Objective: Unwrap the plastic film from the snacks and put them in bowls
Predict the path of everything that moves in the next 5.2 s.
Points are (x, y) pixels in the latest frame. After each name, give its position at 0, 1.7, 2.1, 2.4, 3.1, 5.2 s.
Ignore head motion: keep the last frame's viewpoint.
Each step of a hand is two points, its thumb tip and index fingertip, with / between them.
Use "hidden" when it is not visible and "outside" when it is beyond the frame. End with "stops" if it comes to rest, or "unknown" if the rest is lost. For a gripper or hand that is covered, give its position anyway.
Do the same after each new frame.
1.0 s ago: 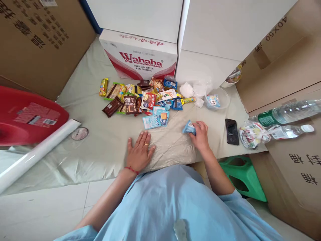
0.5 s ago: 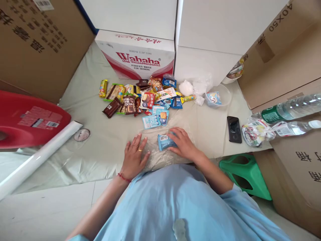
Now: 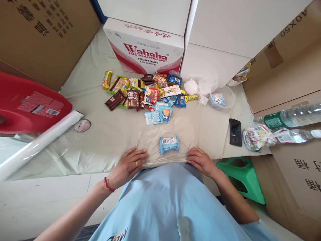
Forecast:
clear plastic film sheet: (168, 142) (165, 143) (168, 143) (167, 144) (177, 145) hidden
left hand: (142, 164)/(147, 163) (142, 124)/(144, 121) (158, 144)/(155, 148) (151, 144)/(147, 139) (167, 151)/(174, 145) (137, 153)/(141, 149)
right hand: (189, 161)/(187, 162) (171, 152)/(162, 148) (170, 152)/(162, 149) (173, 151)/(165, 144) (186, 143)/(188, 137) unknown

